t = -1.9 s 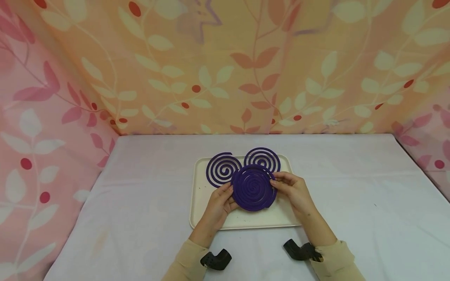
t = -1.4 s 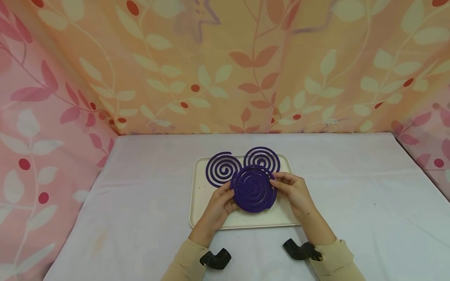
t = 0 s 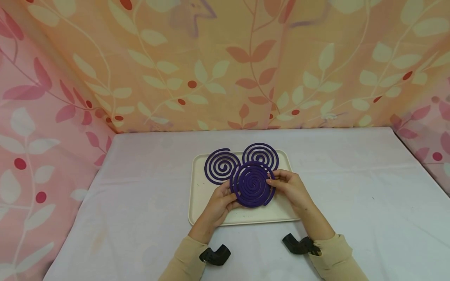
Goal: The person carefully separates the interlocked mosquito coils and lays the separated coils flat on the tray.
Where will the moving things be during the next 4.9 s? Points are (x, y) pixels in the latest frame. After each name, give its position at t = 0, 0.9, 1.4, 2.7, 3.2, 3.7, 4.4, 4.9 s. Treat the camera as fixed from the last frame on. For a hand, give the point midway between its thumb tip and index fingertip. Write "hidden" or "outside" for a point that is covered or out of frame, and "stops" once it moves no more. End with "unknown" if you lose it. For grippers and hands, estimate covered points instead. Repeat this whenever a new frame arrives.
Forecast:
right hand: (267, 181) (267, 178) (266, 180) (266, 179) (266, 181) (265, 180) (260, 178) (255, 184)

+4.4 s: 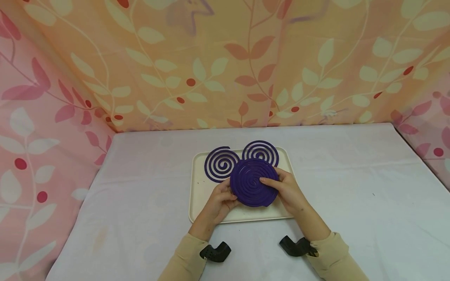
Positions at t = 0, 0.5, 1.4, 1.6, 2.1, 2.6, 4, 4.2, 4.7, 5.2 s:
left hand: (239, 186) (244, 189) (246, 191) (246, 191) (247, 191) (248, 193) (245, 189) (245, 191) stops
right hand: (260, 176) (255, 182) (254, 188) (254, 188) (255, 188) (258, 186) (253, 187) stops

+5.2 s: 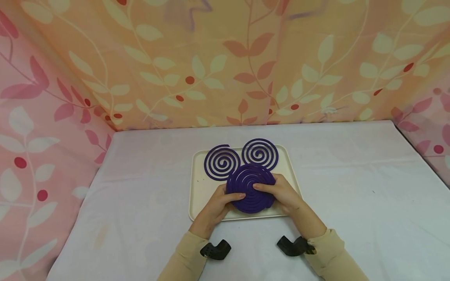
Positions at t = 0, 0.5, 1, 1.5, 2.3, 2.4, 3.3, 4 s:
purple spiral mosquito coil: (250, 188) (251, 188) (247, 185) (247, 185) (247, 180) (247, 179) (249, 176) (238, 179)
purple spiral mosquito coil: (252, 188) (252, 188) (248, 184) (248, 184) (248, 179) (249, 179) (253, 175) (262, 174)
left hand: (246, 191) (245, 190) (243, 185) (244, 185) (239, 183) (238, 182) (238, 183) (226, 180)
right hand: (252, 184) (256, 182) (261, 176) (263, 174) (262, 170) (263, 169) (271, 168) (278, 167)

